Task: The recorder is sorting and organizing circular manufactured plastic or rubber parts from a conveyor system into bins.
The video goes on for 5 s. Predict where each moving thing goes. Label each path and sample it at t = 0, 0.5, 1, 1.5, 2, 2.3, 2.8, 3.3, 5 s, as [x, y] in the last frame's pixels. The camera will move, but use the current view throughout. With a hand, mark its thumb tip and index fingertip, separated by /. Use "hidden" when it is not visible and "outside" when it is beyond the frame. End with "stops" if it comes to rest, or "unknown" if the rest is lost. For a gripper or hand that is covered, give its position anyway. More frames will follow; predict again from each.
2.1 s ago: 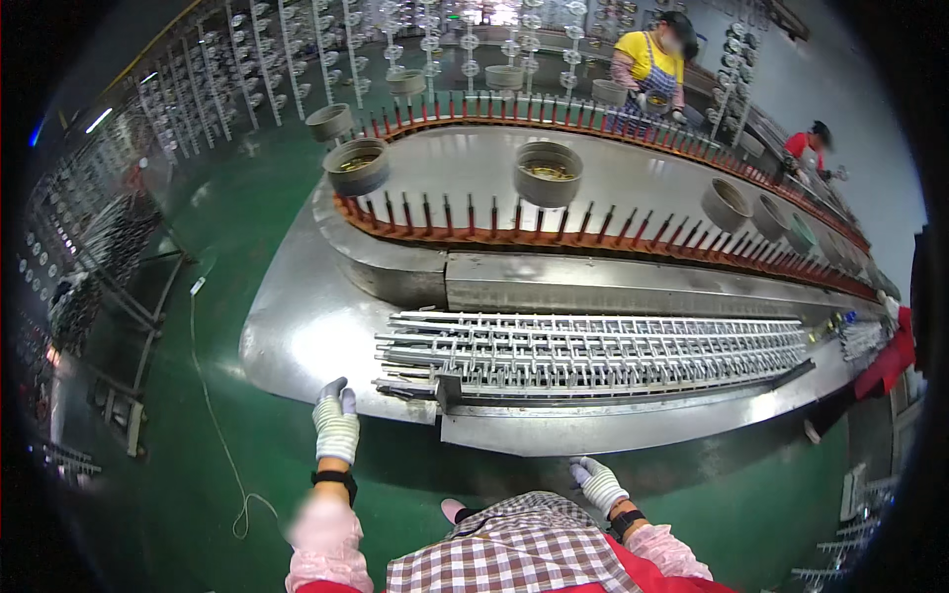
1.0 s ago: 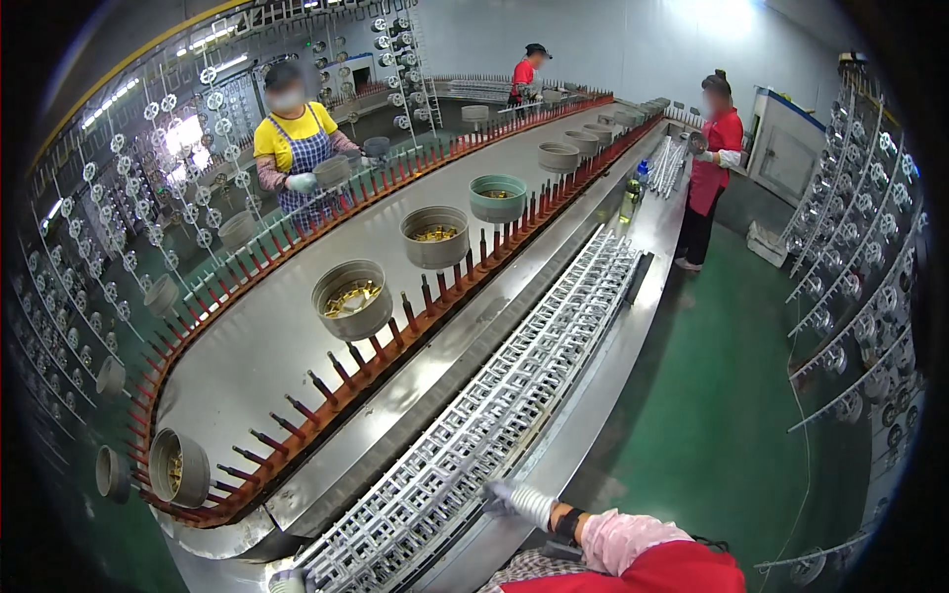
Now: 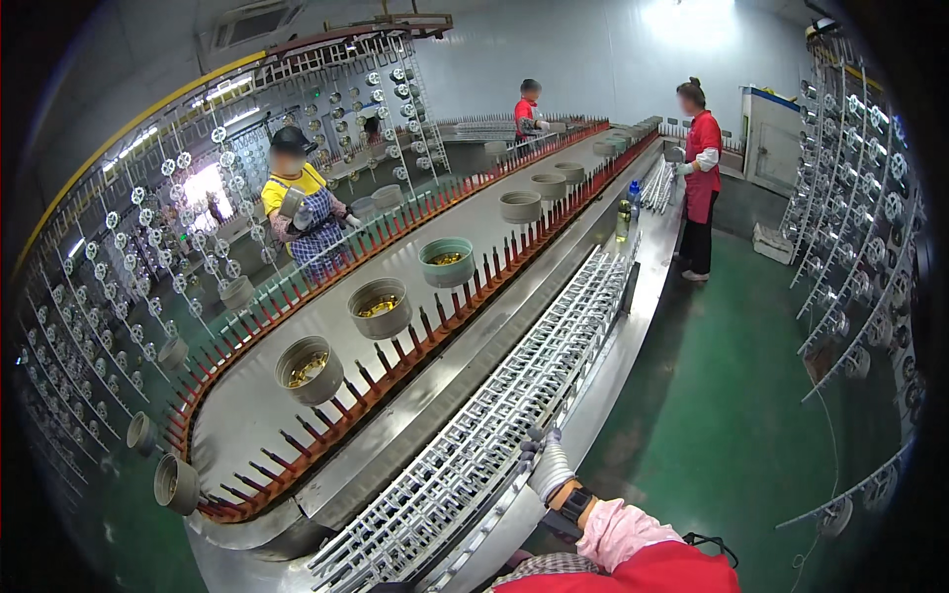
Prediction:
long metal peg rack: [528, 460] [544, 438] [517, 434] [513, 423] [509, 425] [501, 444] [491, 441] [487, 447] [491, 461]
gray round fixture with gold parts: [380, 308] [380, 308] [380, 308] [380, 308] [263, 343] [233, 356] [168, 410] [174, 530] [394, 522]
gray round fixture with gold parts: [549, 185] [549, 185] [549, 185] [549, 185] [549, 185] [549, 185] [549, 185] [549, 185] [347, 322]
left hand: outside outside [372, 589]/[355, 586] [346, 571]/[332, 559] [297, 394]/[289, 398] [250, 398]/[236, 398] [157, 460]/[162, 449] [206, 552]/[210, 540] [435, 534]/[412, 525]
right hand: [556, 427]/[529, 433] [562, 408]/[541, 417] [544, 387]/[521, 397] [522, 379]/[522, 349] [505, 381]/[502, 374] [503, 385]/[499, 376] [499, 374]/[493, 369] [498, 375]/[495, 371] [347, 350]/[352, 352]

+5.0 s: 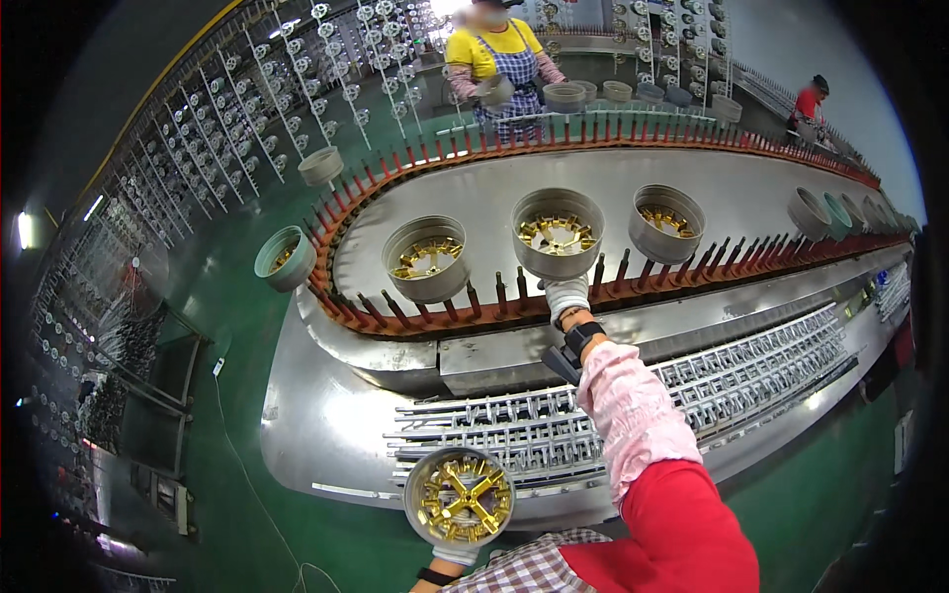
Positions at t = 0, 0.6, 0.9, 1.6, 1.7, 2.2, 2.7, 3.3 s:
long metal peg rack: [593, 471] [585, 475] [588, 471] [603, 470] [604, 466] [628, 451] [624, 460] [643, 449]
gray round fixture with gold parts: [460, 498] [456, 489] [452, 508] [448, 511] [454, 509] [503, 485] [515, 475] [581, 493]
gray round fixture with gold parts: [558, 234] [674, 379] [615, 429] [603, 418] [602, 418] [572, 460] [590, 466] [606, 443]
green round fixture with gold parts: [835, 216] [835, 216] [835, 216] [835, 216] [835, 216] [835, 216] [838, 207] [791, 403]
left hand: [489, 506]/[480, 481] [486, 497]/[481, 477] [483, 495]/[479, 480] [486, 476]/[484, 463] [483, 480]/[481, 468] [470, 484]/[464, 470] [481, 508]/[475, 506] [499, 489]/[495, 490]
right hand: [541, 270]/[546, 273] [638, 443]/[630, 433] [599, 466]/[597, 451] [584, 472]/[584, 456] [596, 477]/[596, 462] [755, 277]/[758, 265] [745, 221]/[745, 207] [718, 433]/[713, 420]

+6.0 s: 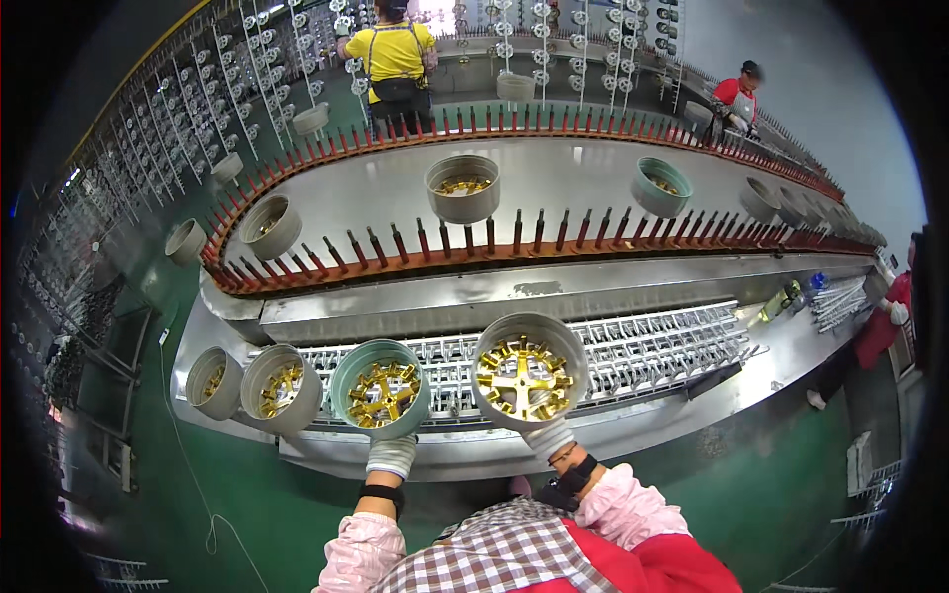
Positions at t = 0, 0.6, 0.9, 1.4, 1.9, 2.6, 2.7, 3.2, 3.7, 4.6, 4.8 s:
long metal peg rack: [445, 420] [446, 411] [460, 411] [493, 421] [491, 426] [528, 413] [528, 410] [550, 404] [567, 398] [559, 400] [555, 403]
gray round fixture with gold parts: [214, 382] [213, 377] [224, 374] [248, 378] [283, 384] [297, 378] [289, 381] [268, 381] [274, 377] stops
gray round fixture with gold parts: [280, 388] [285, 378] [295, 377] [305, 387] [328, 395] [344, 383] [340, 385] [326, 381] stops
green round fixture with gold parts: [380, 388] [388, 375] [399, 374] [383, 393] [396, 408] [419, 387] [417, 386] [410, 380] [423, 378] [420, 377] [414, 375]
gray round fixture with gold parts: [529, 372] [516, 363] [523, 367] [475, 395] [466, 417] [498, 389] [501, 385] [506, 372] [529, 368] [516, 369] [509, 369]
blue-gray round fixture with gold parts: hidden hidden hidden [774, 201] [736, 208] [758, 248] [746, 291] [678, 346] [667, 350] [663, 352] [672, 351]
left hand: [405, 432]/[406, 421] [410, 408]/[410, 396] [453, 439]/[428, 422] [512, 423]/[498, 410] [514, 441]/[503, 436] [532, 414]/[526, 409] [533, 415]/[528, 409] [529, 408]/[526, 396] [544, 406]/[536, 391] [542, 400]/[535, 388] [534, 402]/[525, 390]
right hand: [501, 408]/[498, 382] [492, 405]/[493, 382] [511, 416]/[512, 396] [663, 319]/[656, 305] [709, 246]/[708, 243] [717, 289]/[721, 282] [692, 334]/[695, 319] [626, 380]/[624, 364] [619, 386]/[615, 365] [635, 374]/[623, 358] [621, 375]/[620, 363]

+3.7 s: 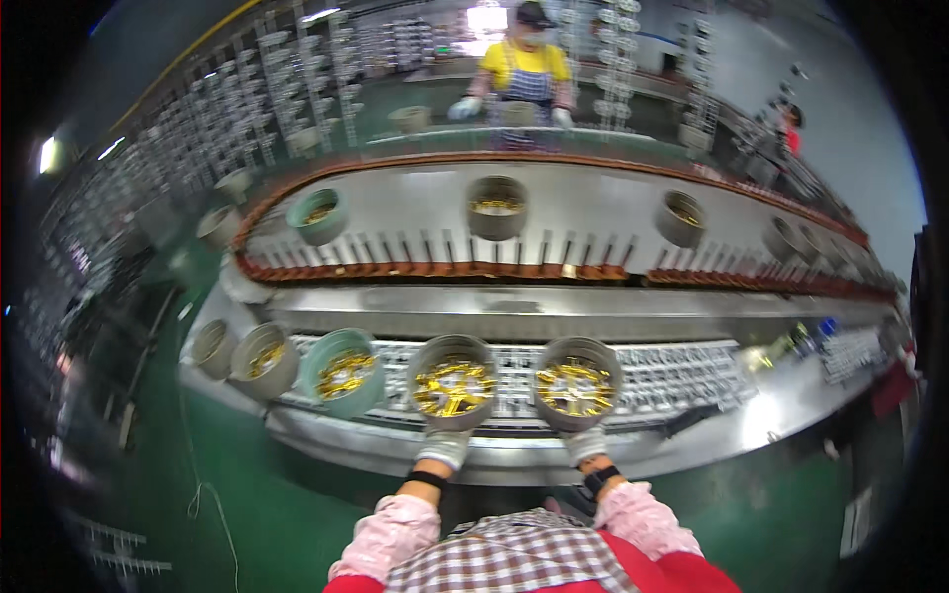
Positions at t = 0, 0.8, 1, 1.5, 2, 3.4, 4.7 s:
long metal peg rack: [489, 420] [481, 421] [481, 423] [482, 420] [516, 427] [522, 420] [549, 412]
gray round fixture with gold parts: [214, 348] [209, 346] [213, 345] [226, 340] [247, 353] [338, 335] [294, 361]
gray round fixture with gold parts: [264, 360] [258, 359] [261, 358] [272, 354] [299, 365] [370, 354] [347, 372]
green round fixture with gold parts: [341, 374] [333, 371] [333, 370] [344, 367] [375, 379] [414, 377] [418, 383]
gray round fixture with gold parts: [452, 382] [437, 381] [435, 381] [447, 380] [479, 389] [481, 399] [510, 390]
blue-gray round fixture with gold parts: [577, 382] [574, 383] [578, 383] [702, 321] [673, 371] [642, 390] [671, 381]
gray round fixture with gold parts: hidden [789, 236] [789, 236] [789, 236] [789, 236] [797, 230] [746, 371]
left hand: [462, 424]/[458, 407] [460, 417]/[457, 404] [456, 418]/[451, 405] [462, 430]/[461, 420] [496, 421]/[493, 407] [515, 418]/[508, 417] [530, 421]/[525, 411]
right hand: [546, 416]/[551, 393] [570, 406]/[561, 387] [548, 405]/[554, 392] [626, 367]/[635, 345] [618, 412]/[616, 393] [714, 234]/[707, 235] [698, 408]/[696, 402]

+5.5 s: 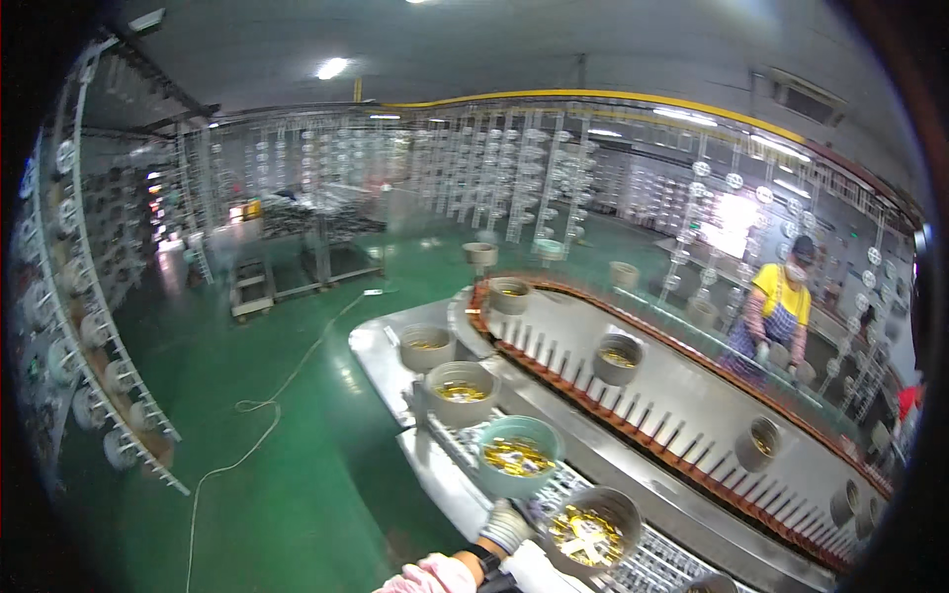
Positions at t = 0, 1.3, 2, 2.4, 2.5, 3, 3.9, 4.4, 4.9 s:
long metal peg rack: [552, 522] hidden hidden hidden hidden [69, 450] hidden hidden hidden
blue-gray round fixture with gold parts: [709, 584] outside hidden hidden hidden hidden hidden hidden hidden
right hand: outside outside outside outside outside outside outside outside [648, 574]/[637, 562]

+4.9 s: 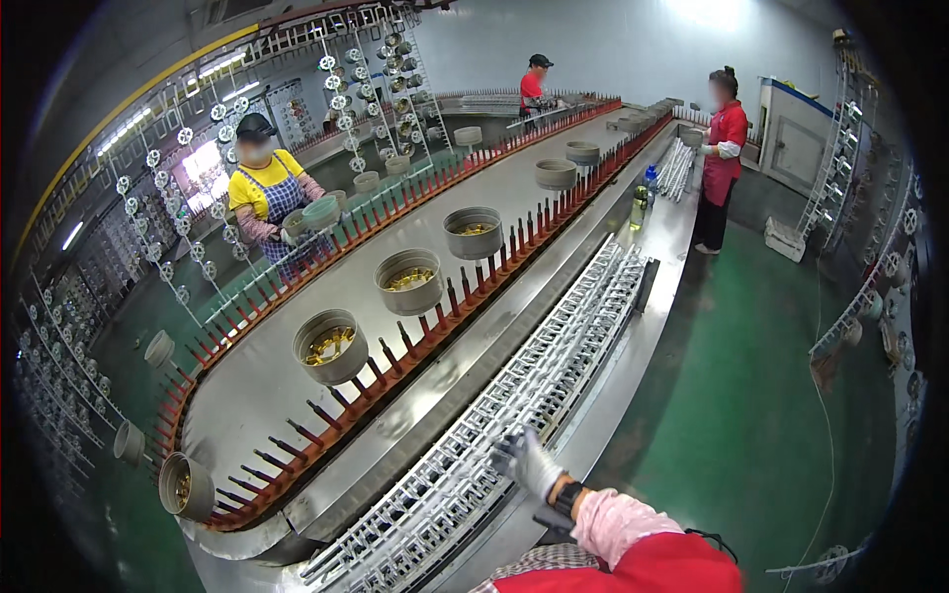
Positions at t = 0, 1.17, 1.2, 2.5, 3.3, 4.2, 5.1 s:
long metal peg rack: [504, 457] [580, 408] [583, 409] [579, 436] [555, 439] [561, 448] [548, 460]
gray round fixture with gold parts: [409, 280] [409, 280] [409, 280] [319, 363] [347, 523] [493, 501] [483, 503]
gray round fixture with gold parts: [555, 173] [555, 173] [555, 173] [555, 173] [555, 173] [555, 173] [487, 272]
left hand: outside outside outside [335, 405]/[327, 403] [341, 554]/[345, 547] [500, 513]/[484, 509] [506, 529]/[484, 524]
right hand: [519, 433]/[501, 441] [615, 362]/[590, 376] [616, 359]/[589, 372] [579, 352]/[574, 350] [578, 342]/[575, 343] [494, 314]/[489, 303] [521, 322]/[510, 322]

